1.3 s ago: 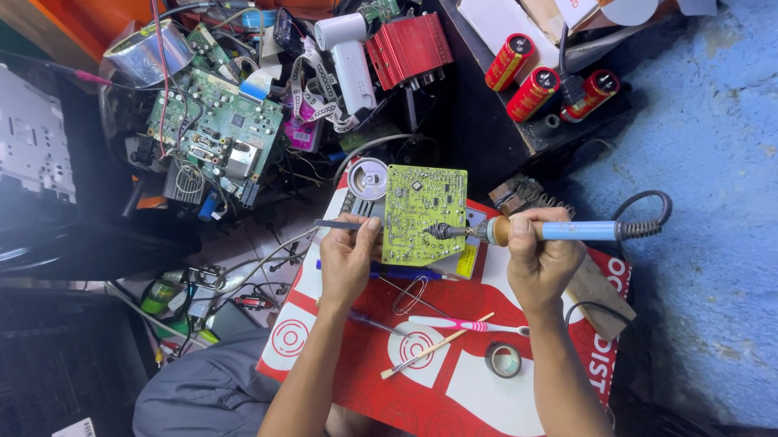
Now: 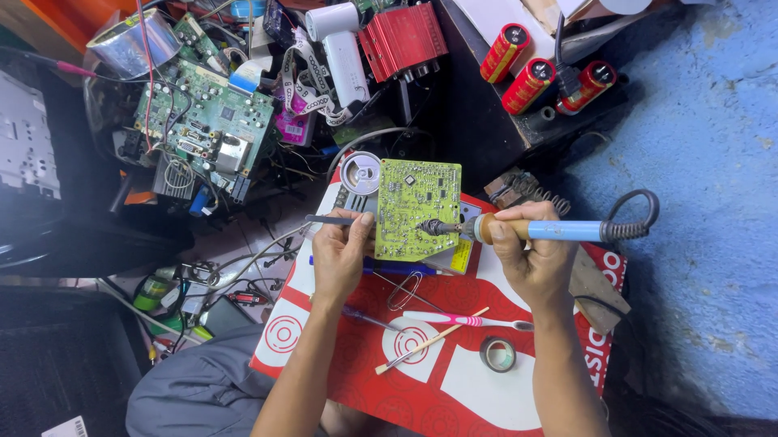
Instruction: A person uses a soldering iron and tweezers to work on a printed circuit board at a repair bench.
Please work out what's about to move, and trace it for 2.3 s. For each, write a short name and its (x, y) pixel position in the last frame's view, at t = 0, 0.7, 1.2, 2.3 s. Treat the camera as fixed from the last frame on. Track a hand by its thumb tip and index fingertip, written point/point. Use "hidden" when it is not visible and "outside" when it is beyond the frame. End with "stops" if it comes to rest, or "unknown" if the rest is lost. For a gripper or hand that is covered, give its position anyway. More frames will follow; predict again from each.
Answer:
blue-handled soldering iron: (530, 229) (530, 235) (523, 252) (518, 255)
right hand: (499, 218)/(499, 218) (495, 229)/(498, 230) (486, 240)/(503, 240) (482, 237)/(497, 239)

